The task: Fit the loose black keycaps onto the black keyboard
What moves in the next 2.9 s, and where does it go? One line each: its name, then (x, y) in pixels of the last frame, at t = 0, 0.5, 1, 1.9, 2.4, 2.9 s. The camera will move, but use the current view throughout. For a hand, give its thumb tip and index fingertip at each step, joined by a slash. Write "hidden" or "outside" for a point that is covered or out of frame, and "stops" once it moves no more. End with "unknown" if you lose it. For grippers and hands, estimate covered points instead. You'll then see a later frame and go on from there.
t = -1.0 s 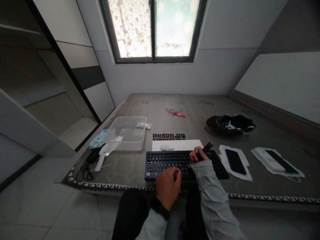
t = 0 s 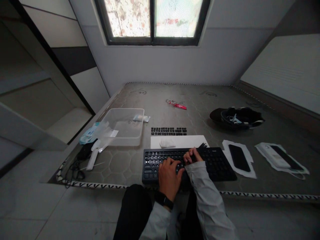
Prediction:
black keycap puller tool: (196, 153) (193, 152) (185, 155) (196, 154) (194, 154) (190, 153)
left hand: (183, 170)/(181, 163) (175, 168)/(180, 164) (174, 165)/(178, 163) stops
right hand: (194, 148)/(191, 155) (187, 147)/(186, 154) (178, 152)/(179, 156) (193, 149)/(190, 155) (187, 151)/(186, 156) (182, 151)/(181, 155)

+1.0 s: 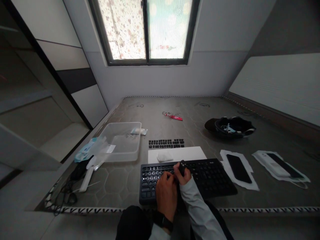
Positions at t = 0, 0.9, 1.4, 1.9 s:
black keycap puller tool: (182, 169) (193, 168) (190, 167) (187, 166)
right hand: (175, 166)/(176, 170) (189, 162)/(188, 169) (183, 164)/(184, 170) (179, 165)/(179, 169)

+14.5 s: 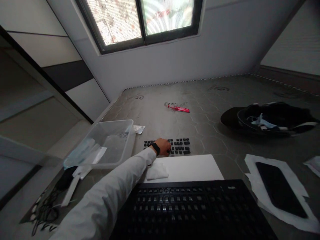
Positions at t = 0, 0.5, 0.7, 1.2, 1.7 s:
left hand: (168, 154)/(167, 151) (169, 155)/(169, 151) (169, 152)/(168, 150) (162, 170)/(161, 167) outside/(162, 228)

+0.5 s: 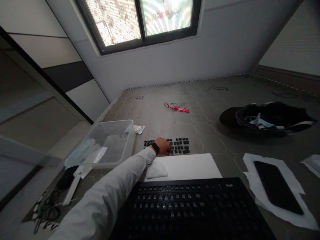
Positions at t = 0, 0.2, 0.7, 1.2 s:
left hand: (169, 154)/(168, 151) (168, 152)/(167, 149) (161, 168)/(161, 166) outside/(161, 225)

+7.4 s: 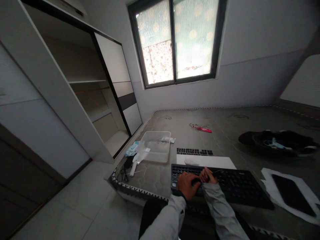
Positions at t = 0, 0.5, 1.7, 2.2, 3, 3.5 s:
black keycap puller tool: (210, 176) (209, 174) (211, 175) (203, 179) (204, 181) (203, 182)
left hand: (200, 185)/(201, 179) (201, 183)/(199, 178) (198, 179)/(199, 177) (194, 178)/(194, 172) (195, 179)/(195, 174) (195, 180)/(196, 176)
right hand: (205, 168)/(206, 178) (206, 164)/(206, 174) (219, 163)/(219, 175) (199, 179)/(197, 177) stops

